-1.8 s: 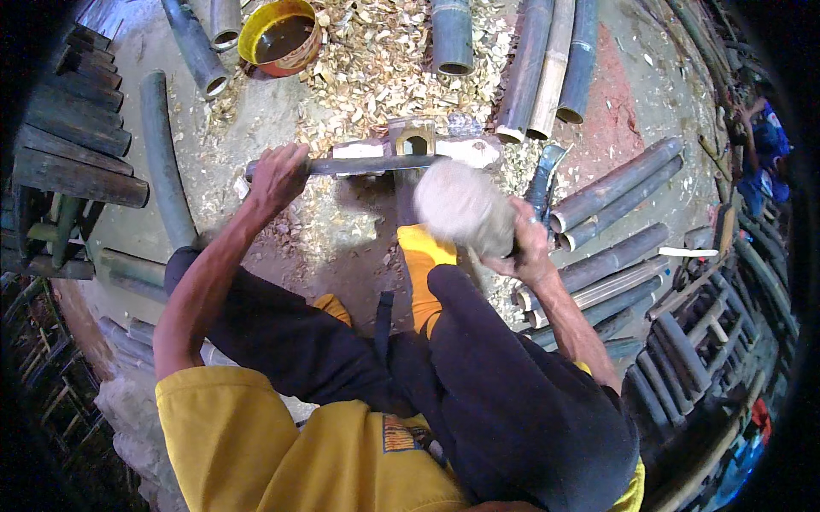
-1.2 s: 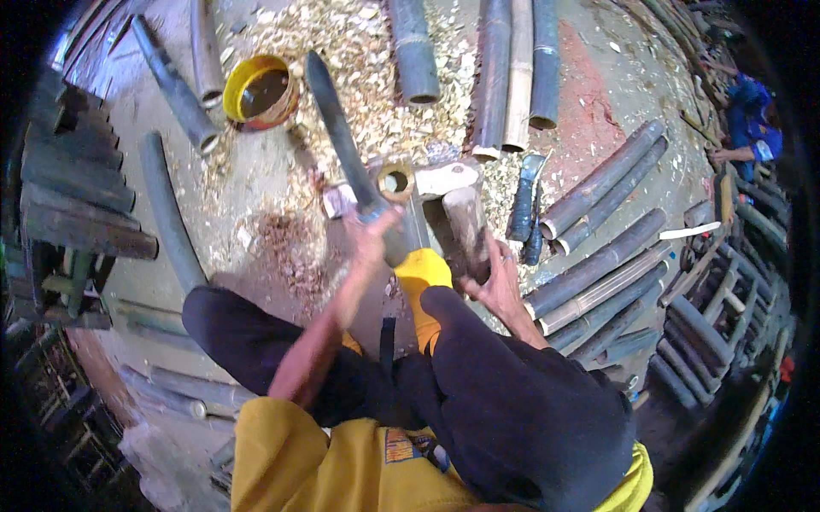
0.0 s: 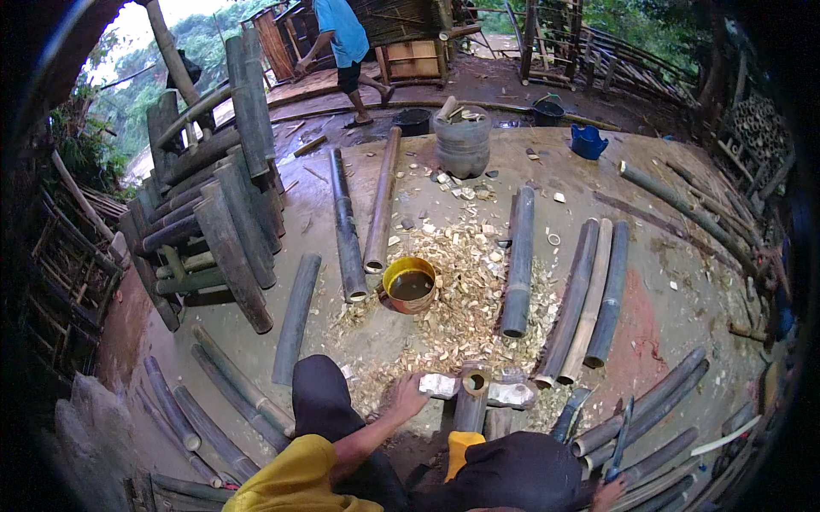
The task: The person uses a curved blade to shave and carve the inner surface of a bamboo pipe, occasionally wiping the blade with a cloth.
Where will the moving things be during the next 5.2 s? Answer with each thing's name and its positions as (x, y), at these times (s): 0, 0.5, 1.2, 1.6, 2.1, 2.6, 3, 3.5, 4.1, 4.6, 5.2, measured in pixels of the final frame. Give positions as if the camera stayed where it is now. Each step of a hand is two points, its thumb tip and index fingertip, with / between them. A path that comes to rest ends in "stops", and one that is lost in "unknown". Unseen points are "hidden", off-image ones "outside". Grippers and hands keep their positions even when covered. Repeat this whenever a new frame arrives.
left hand: (427, 394)/(425, 376) (425, 429)/(426, 422) (457, 440)/(463, 440) (477, 461)/(477, 470) (430, 424)/(431, 426) (456, 392)/(447, 376) (471, 376)/(464, 360) (468, 370)/(460, 359) (465, 364)/(463, 357) (447, 350)/(447, 354) (419, 388)/(414, 390)
right hand: (599, 483)/(614, 479) (512, 457)/(544, 439) (433, 433)/(455, 410) (445, 438)/(464, 424) (439, 429)/(454, 424) (445, 432)/(455, 436) (446, 429)/(453, 434) (447, 425)/(451, 432) (449, 429)/(458, 431) (445, 426)/(459, 425) (504, 446)/(524, 435)

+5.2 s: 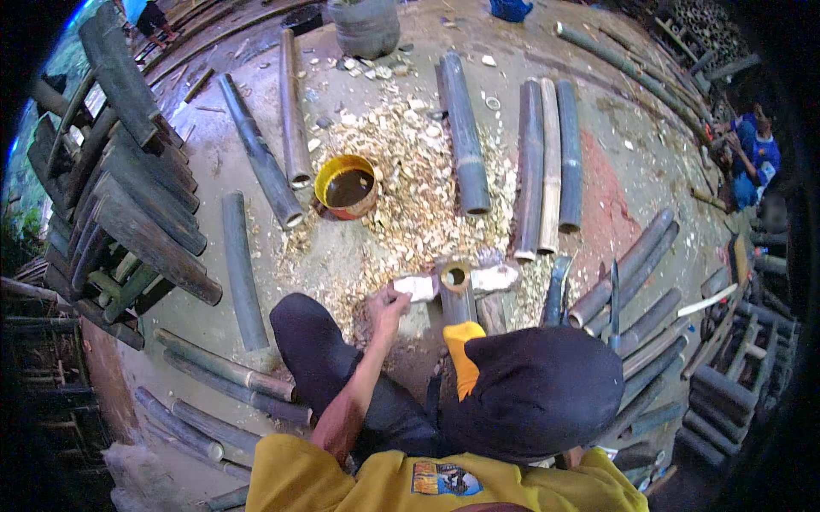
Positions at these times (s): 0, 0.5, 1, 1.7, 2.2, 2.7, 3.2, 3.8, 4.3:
curved knife with black wrapped handle: (556, 291) (557, 285) (644, 244) (362, 377) (378, 361) (378, 364) (368, 351) (348, 362) (362, 347)
left hand: (408, 296)/(403, 300) (409, 321)/(405, 319) (380, 306)/(382, 307) (282, 335)/(272, 222) (306, 306)/(300, 222) (309, 306)/(300, 236) (268, 291)/(316, 242) (269, 278)/(309, 285) (283, 277)/(320, 268)
right hand: (511, 332)/(528, 316) (546, 306)/(567, 292) (635, 257)/(631, 254) (370, 379)/(364, 350) (379, 366)/(370, 344) (379, 372)/(368, 345) (382, 370)/(383, 340) (380, 376)/(376, 342) (391, 367)/(389, 334)

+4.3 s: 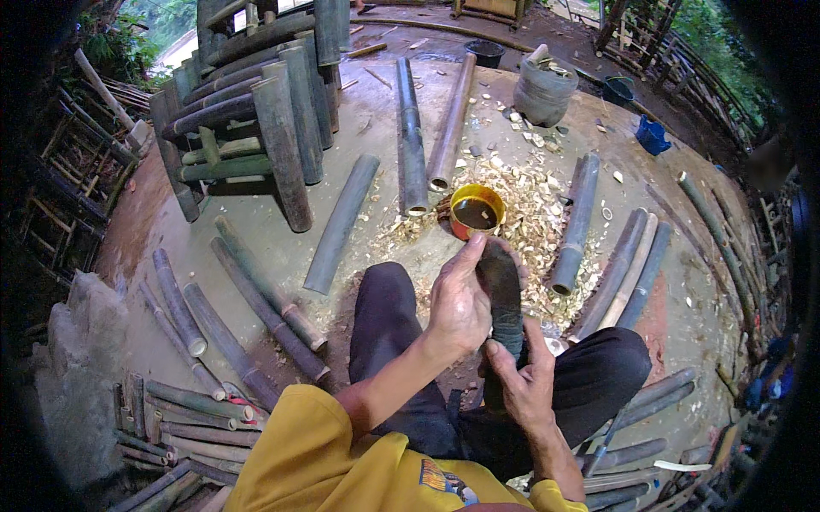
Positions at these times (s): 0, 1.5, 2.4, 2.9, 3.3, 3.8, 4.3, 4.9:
curved knife with black wrapped handle: (505, 314) (513, 323) (509, 317) (509, 318) (513, 317) (512, 317) (521, 309) (502, 302)
left hand: (474, 237)/(501, 247) (487, 220)/(510, 238) (477, 216)/(492, 227) (474, 225)/(490, 231) (474, 222)/(494, 233) (482, 219)/(495, 231) (453, 216)/(502, 218) (480, 260)/(492, 226)
right hand: (493, 347)/(502, 323) (498, 346)/(510, 322) (492, 346)/(507, 318) (492, 348)/(508, 320) (495, 350)/(511, 320) (495, 350)/(510, 320) (503, 343)/(517, 318) (508, 340)/(528, 297)

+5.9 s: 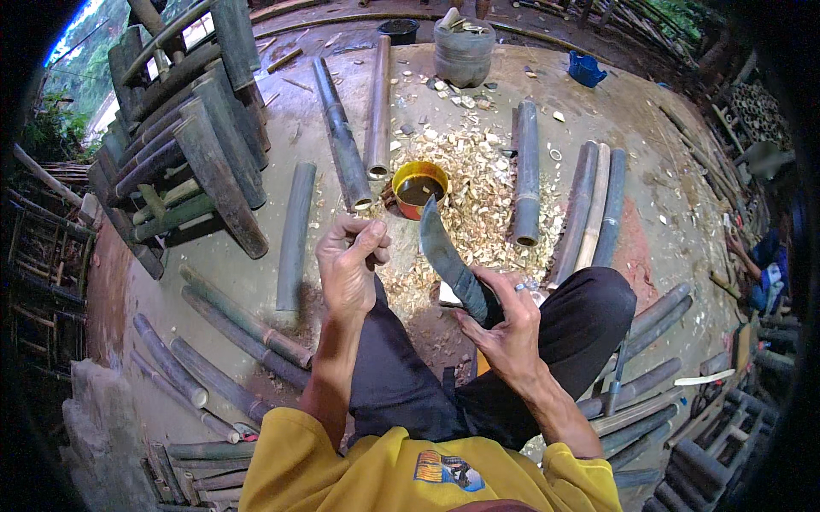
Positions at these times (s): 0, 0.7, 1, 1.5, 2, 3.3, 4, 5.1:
curved knife with black wrapped handle: (459, 275) (463, 269) (467, 270) (473, 271) (470, 270) (502, 172) (444, 194) (514, 333)
left hand: (374, 224)/(370, 225) (385, 231)/(381, 222) (384, 226)/(383, 214) (393, 233)/(391, 217) (406, 236)/(404, 220) (427, 325)/(425, 341) (421, 352)/(419, 359) (445, 349)/(441, 358)

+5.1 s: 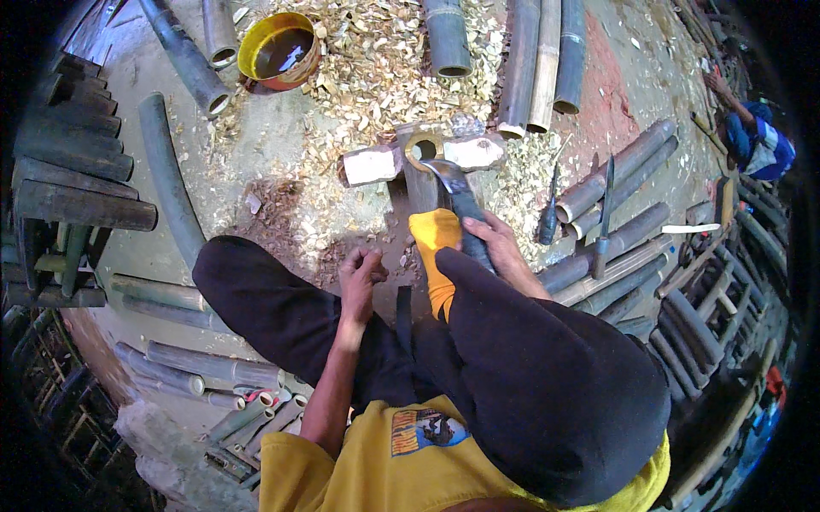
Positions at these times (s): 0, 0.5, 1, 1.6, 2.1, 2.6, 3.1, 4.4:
curved knife with black wrapped handle: (464, 207) (322, 53) (330, 78) (455, 196) (445, 193) (477, 199) (314, 54) (476, 192)
right hand: (469, 217)/(468, 216) (327, 69)/(329, 56) (359, 88)/(349, 87) (453, 219)/(451, 215) (450, 221)/(452, 211) (478, 223)/(479, 217) (307, 58)/(311, 60) (476, 218)/(478, 209)

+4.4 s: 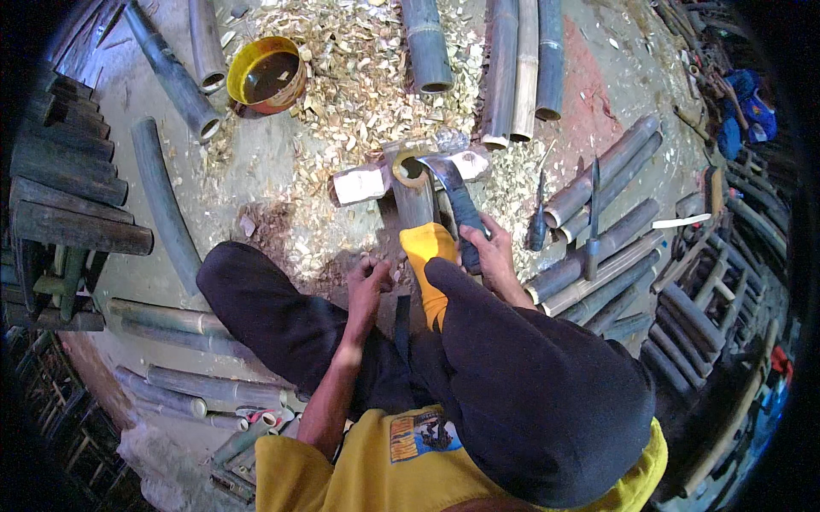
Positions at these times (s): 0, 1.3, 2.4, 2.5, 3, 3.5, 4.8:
curved knife with black wrapped handle: (463, 205) (454, 203) (474, 158) (476, 153) (445, 158) (453, 141) (475, 222)
left hand: (386, 262)/(384, 274) (393, 259)/(392, 271) (393, 243)/(392, 247) (393, 245)/(393, 251) (398, 263)/(398, 272) (398, 252)/(395, 263) (389, 264)/(388, 275)
right hand: (464, 230)/(466, 221) (458, 226)/(457, 214) (477, 203)/(481, 182) (477, 200)/(478, 180) (448, 205)/(458, 172) (458, 185)/(466, 153) (486, 241)/(477, 243)

